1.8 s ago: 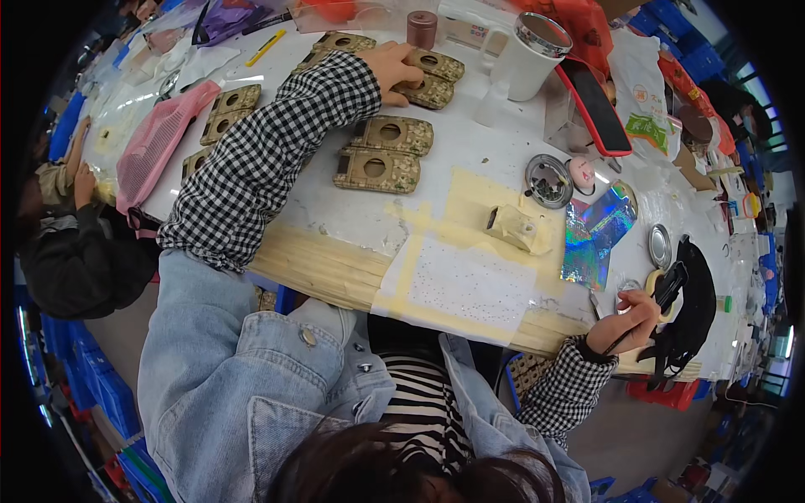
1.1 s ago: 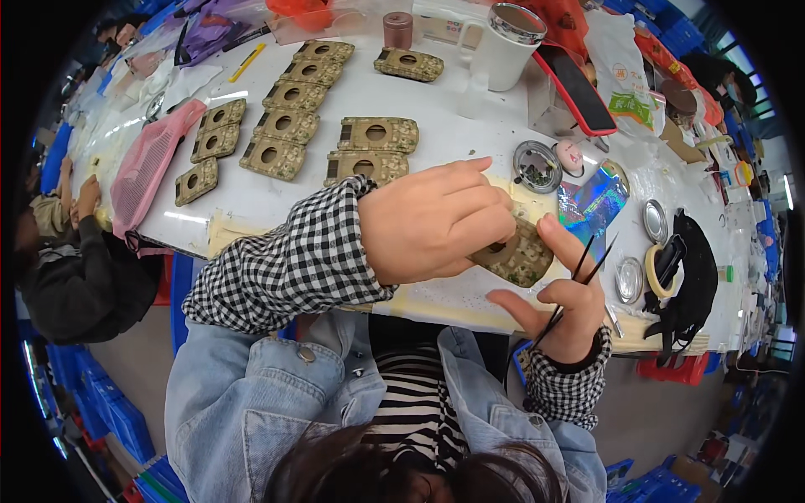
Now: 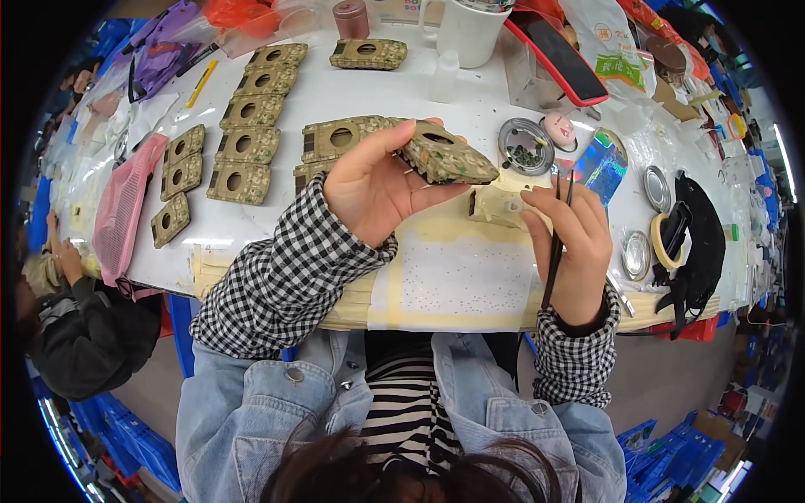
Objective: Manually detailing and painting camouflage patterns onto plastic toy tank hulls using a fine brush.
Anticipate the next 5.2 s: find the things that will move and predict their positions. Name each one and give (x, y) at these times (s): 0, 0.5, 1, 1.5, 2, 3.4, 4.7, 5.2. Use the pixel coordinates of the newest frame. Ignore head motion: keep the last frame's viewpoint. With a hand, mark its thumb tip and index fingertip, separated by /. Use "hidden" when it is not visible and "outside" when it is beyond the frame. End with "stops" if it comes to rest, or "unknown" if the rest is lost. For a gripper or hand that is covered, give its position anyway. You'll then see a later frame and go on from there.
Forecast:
camouflage toy tank hull: (444, 153) (451, 167) (467, 190) hidden hidden (447, 163) hidden (460, 160)
black tweezers: (556, 245) (566, 238) (581, 241) (569, 241) (565, 237) (571, 224) (580, 53) (661, 86)
tiny thin applicator stick: hidden (524, 205) (507, 211) (501, 212) (500, 210) (527, 196) (529, 203) (529, 203)
left hand: (401, 120)/(445, 126) (423, 137)/(453, 130) (445, 158)/(468, 140) unknown
right hand: (533, 213)/(542, 196) (537, 210)/(552, 198) (542, 213)/(544, 197) (532, 209)/(534, 197) (526, 207)/(531, 197) (544, 192)/(556, 179) (543, 54)/(573, 43) (631, 62)/(630, 71)

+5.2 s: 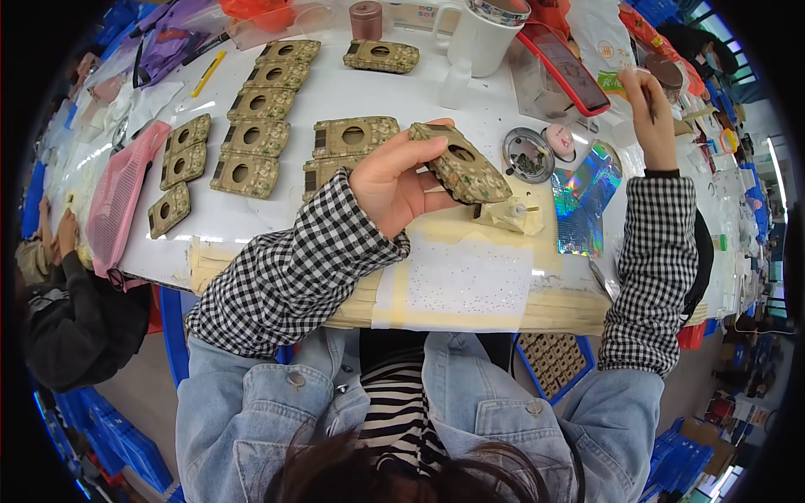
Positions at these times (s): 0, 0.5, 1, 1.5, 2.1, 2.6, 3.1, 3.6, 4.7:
black tweezers: (648, 96) (544, 300) (497, 288) (487, 290) (486, 291) (487, 290) (488, 290) (493, 289) (559, 239)
right hand: (620, 74)/(618, 82) (543, 316)/(544, 251) (458, 291)/(463, 281) (449, 294)/(453, 285) (447, 293)/(451, 284) (447, 293)/(452, 284) (450, 293)/(454, 284) (455, 289)/(457, 283) (518, 222)/(519, 203)

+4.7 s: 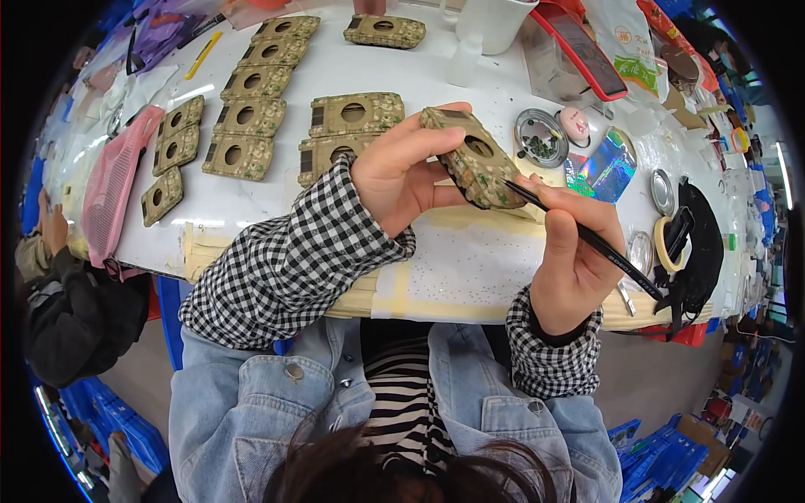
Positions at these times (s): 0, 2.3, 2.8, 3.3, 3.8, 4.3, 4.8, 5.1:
camouflage toy tank hull: (475, 157) hidden (477, 158) (479, 153) (470, 144) stops
black tweezers: (586, 235) (585, 236) (583, 236) (596, 239) (662, 237) (598, 51) (591, 43) (648, 61)
right hand: (543, 212)/(545, 192) (546, 215)/(545, 195) (546, 215)/(543, 196) (584, 226)/(579, 197) (661, 195)/(639, 176) (562, 54)/(591, 41) (557, 46)/(588, 37) (628, 41)/(629, 53)

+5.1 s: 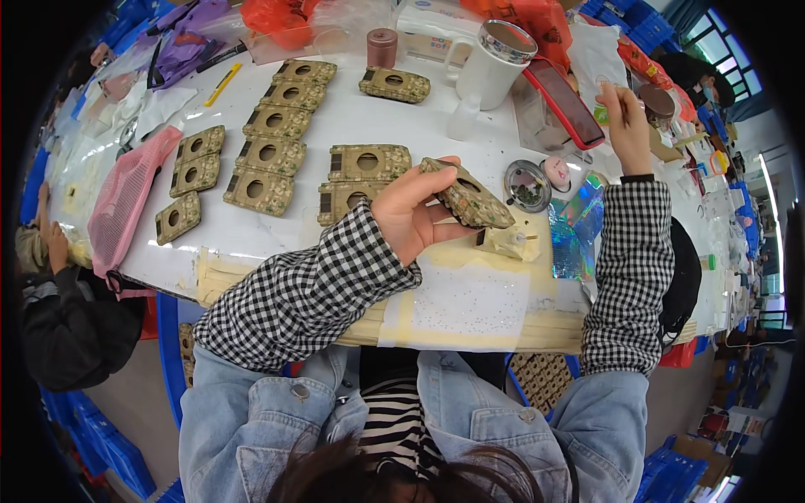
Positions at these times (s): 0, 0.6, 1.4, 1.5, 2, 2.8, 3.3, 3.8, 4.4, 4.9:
black tweezers: (625, 107) (623, 143) (619, 139) (619, 138) (616, 136) (606, 130) (612, 133) (597, 118) (603, 114) (590, 78)
right hand: (607, 91)/(608, 101) (616, 118)/(604, 122) (610, 115)/(601, 116) (609, 115)/(601, 115) (607, 115)/(601, 117) (587, 117)/(599, 114) (600, 105)/(587, 105) (566, 116)/(586, 106) (583, 99)/(593, 102) (574, 56)/(564, 60)

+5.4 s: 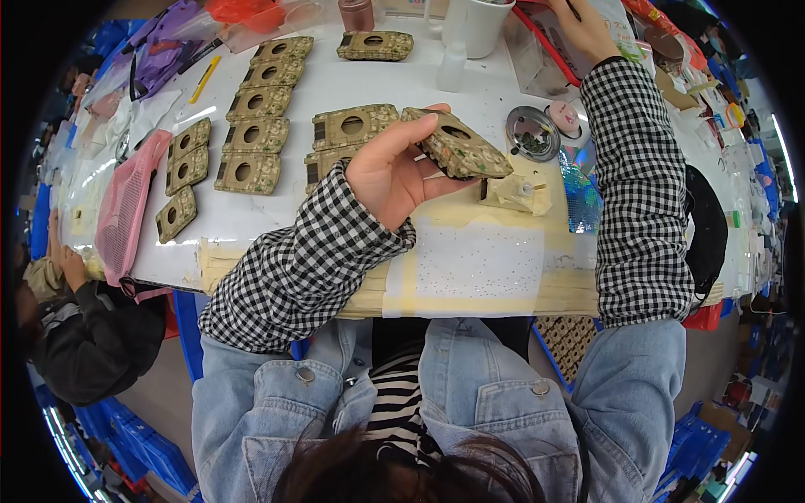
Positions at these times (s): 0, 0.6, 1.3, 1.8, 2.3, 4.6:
black tweezers: (572, 9) (620, 33) (639, 89) (636, 89) (625, 90) (615, 81)
right hand: outside (591, 0)/(575, 7) (630, 53)/(608, 61) (627, 53)/(607, 64) (612, 51)/(593, 63) (603, 51)/(583, 53)

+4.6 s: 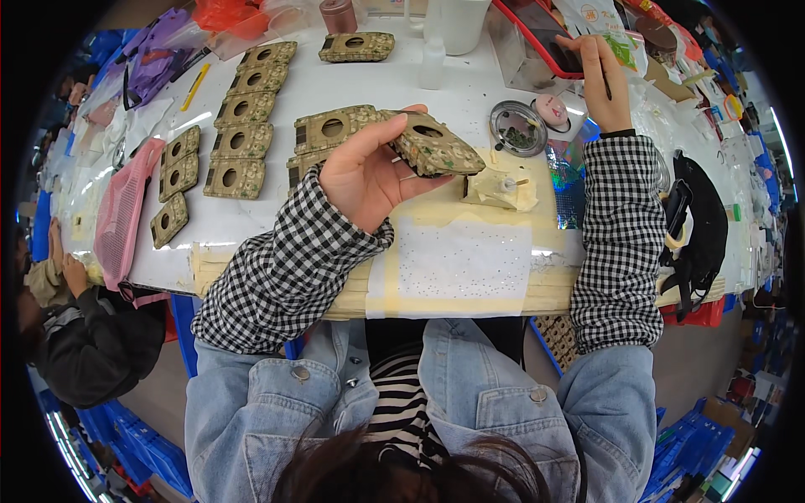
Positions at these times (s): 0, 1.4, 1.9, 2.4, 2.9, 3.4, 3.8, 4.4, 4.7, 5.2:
black tweezers: (604, 72) (619, 62) (608, 65) (613, 68) (614, 66) (620, 67) (618, 69) (610, 67) stops
right hand: (590, 40)/(570, 44) (608, 33)/(586, 36) (591, 30)/(570, 39) (595, 31)/(574, 42) (600, 31)/(578, 41) (608, 31)/(582, 38) (605, 32)/(580, 38) (596, 32)/(571, 33) (591, 34)/(569, 39) (595, 34)/(572, 40)

